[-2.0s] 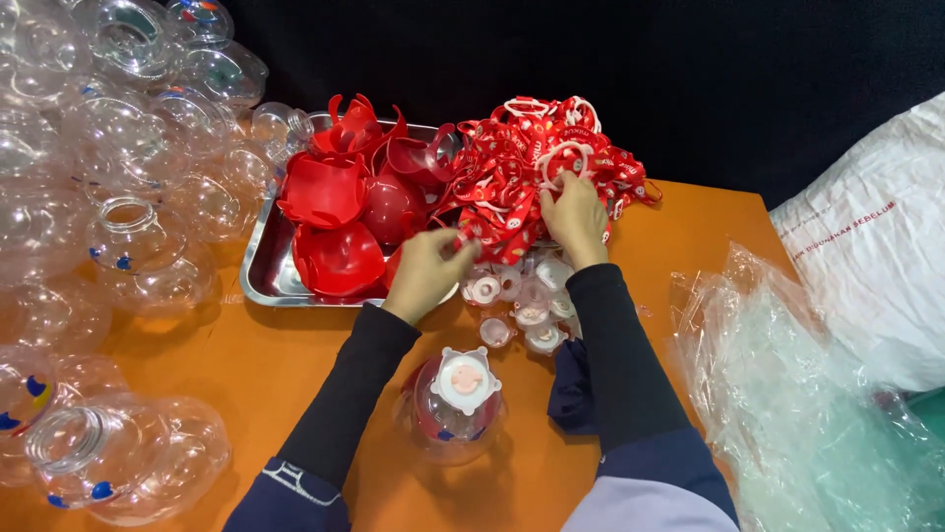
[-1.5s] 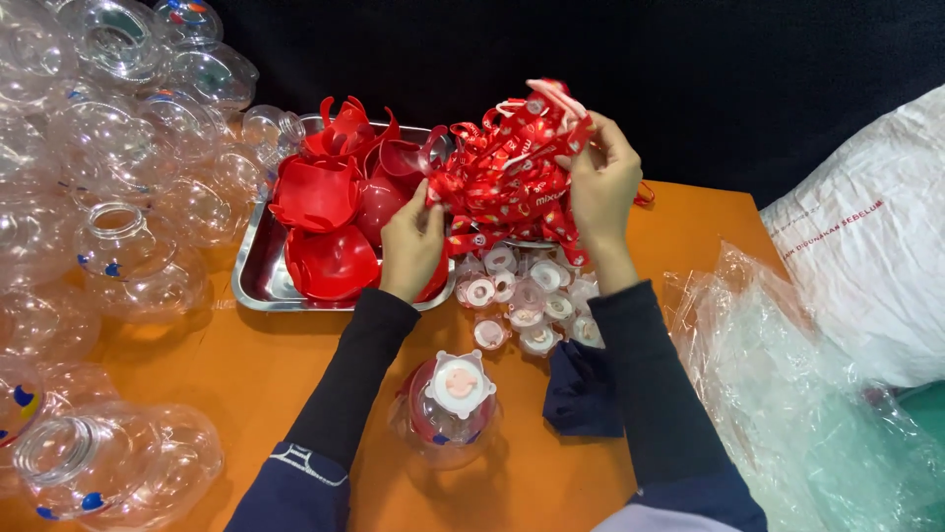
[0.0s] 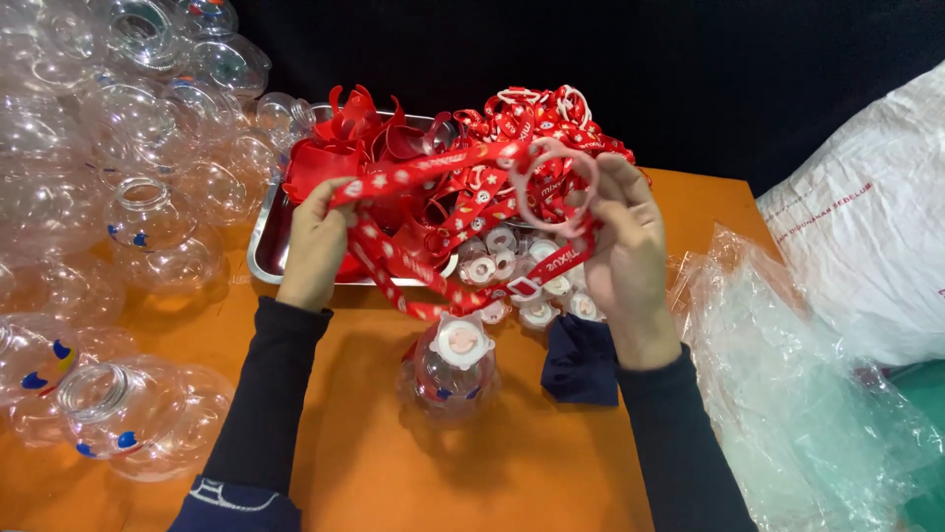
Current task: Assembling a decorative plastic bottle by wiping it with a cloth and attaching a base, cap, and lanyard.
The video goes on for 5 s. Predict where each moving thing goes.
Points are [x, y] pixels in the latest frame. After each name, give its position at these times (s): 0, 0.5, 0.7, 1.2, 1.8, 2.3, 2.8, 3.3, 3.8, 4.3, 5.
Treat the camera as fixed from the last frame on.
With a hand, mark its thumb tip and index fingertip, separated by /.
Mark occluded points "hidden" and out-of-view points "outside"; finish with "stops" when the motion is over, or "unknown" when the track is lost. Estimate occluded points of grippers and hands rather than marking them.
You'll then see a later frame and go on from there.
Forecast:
red lanyard with pink ring: [495, 214] [492, 252] [495, 259] [474, 307] [462, 324] [454, 346] [442, 348] [439, 349] [440, 366] stops
left hand: [349, 197]/[365, 187] [328, 236]/[331, 228] [337, 240]/[342, 235] [403, 287]/[432, 252] [442, 295]/[445, 307] [430, 314]/[417, 352] [439, 368]/[440, 333] [441, 353]/[441, 336] [440, 373]/[433, 363] [411, 348]/[428, 348] [429, 323]/[430, 346]
right hand: [594, 205]/[602, 164] [614, 235]/[625, 196] [616, 245]/[625, 207] [522, 303]/[517, 262] [507, 318]/[507, 277] [499, 328]/[482, 335] [499, 356]/[501, 341] [474, 369]/[486, 358] [471, 377]/[489, 370] [501, 359]/[486, 362] [489, 334]/[490, 347]

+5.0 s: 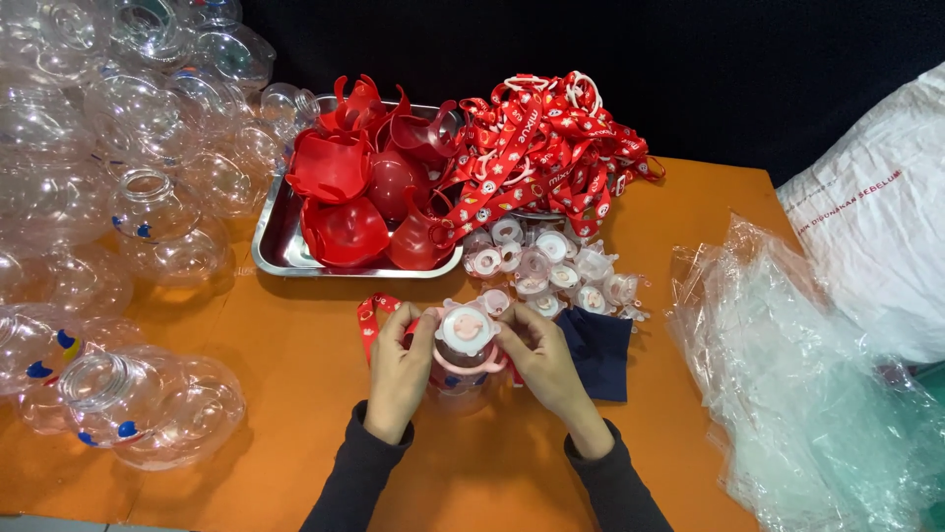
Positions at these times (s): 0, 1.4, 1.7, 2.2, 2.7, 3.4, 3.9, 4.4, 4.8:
left hand: [431, 314]/[432, 337] [441, 308]/[435, 316] [431, 312]/[437, 330] [425, 321]/[441, 330] [423, 312]/[433, 331] [428, 298]/[443, 321] [439, 308]/[439, 334] [453, 313]/[428, 352] [431, 329]/[434, 353]
right hand: [492, 325]/[493, 338] [492, 313]/[486, 328] [493, 307]/[491, 326] [497, 301]/[494, 312] [492, 304]/[494, 315] [500, 311]/[502, 328] [491, 314]/[481, 308] [479, 307]/[490, 317] [483, 306]/[500, 320]

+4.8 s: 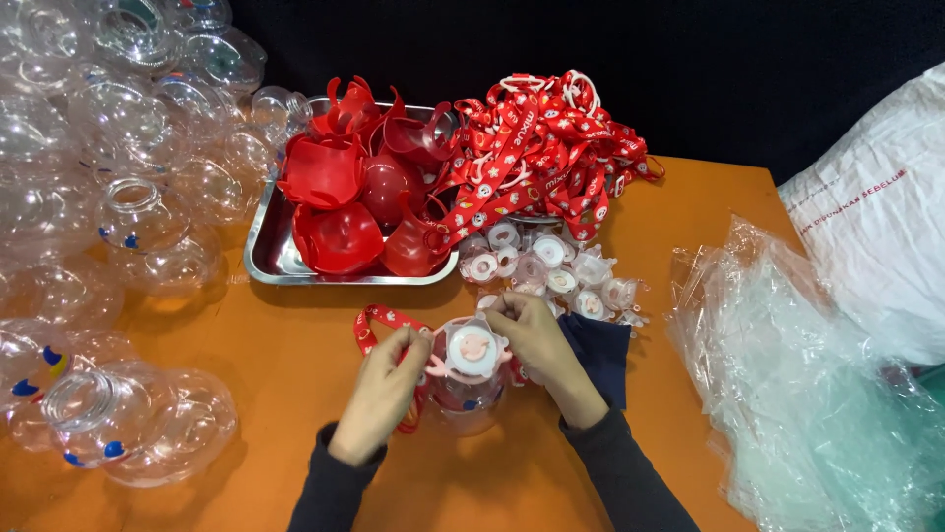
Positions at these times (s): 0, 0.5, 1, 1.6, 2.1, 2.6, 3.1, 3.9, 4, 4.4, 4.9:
clear bottle with white cap and red base: [468, 378] [468, 378] [468, 378] [479, 397] [478, 395] stops
left hand: [425, 338]/[428, 362] [414, 344]/[427, 366] [425, 336]/[434, 362] [433, 374]/[454, 366] [471, 425]/[446, 383] [474, 422]/[444, 383] [471, 422]/[444, 376] [463, 419]/[450, 388] [461, 411]/[452, 385] [466, 416]/[454, 383] [442, 400]/[443, 377]
right hand: [479, 313]/[496, 327] [486, 315]/[495, 331] [528, 338]/[509, 341] [508, 419]/[515, 357] [509, 413]/[503, 356] [510, 414]/[514, 408] [502, 416]/[512, 405] [504, 415]/[502, 416] [504, 414]/[494, 414] [504, 412]/[508, 416] [503, 416]/[509, 416]

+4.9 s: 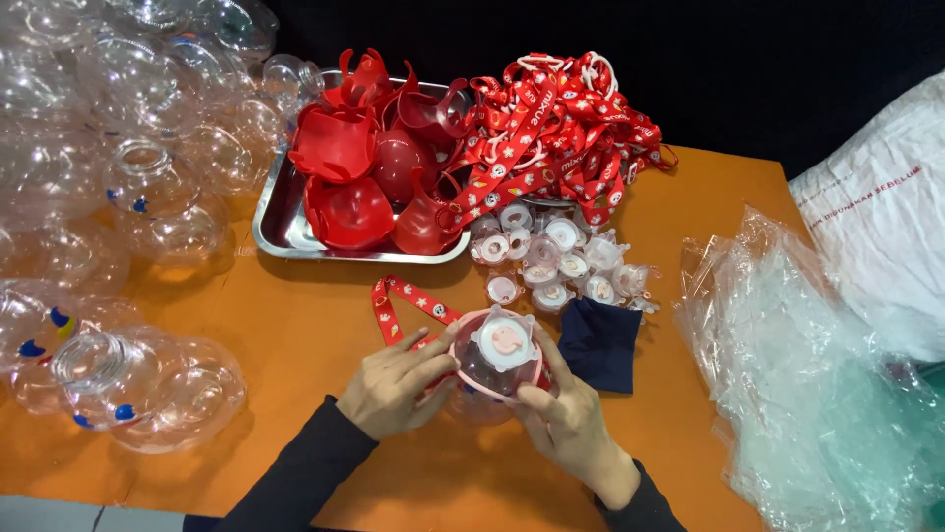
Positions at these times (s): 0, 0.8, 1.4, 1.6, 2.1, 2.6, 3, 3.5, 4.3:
left hand: [452, 379]/[455, 356] [461, 403]/[452, 374] [469, 410]/[458, 390] [453, 389]/[432, 391] [477, 438]/[454, 403] [475, 402]/[444, 408] [469, 398]/[443, 411] [472, 394]/[447, 408] [465, 395]/[451, 405]
right hand: [514, 397]/[520, 397] [523, 391]/[529, 392] [520, 391]/[528, 386] [522, 390]/[525, 391] [518, 397]/[516, 395] [526, 377]/[545, 392] [531, 344]/[521, 329] [522, 325]/[506, 320] [500, 307]/[520, 332]

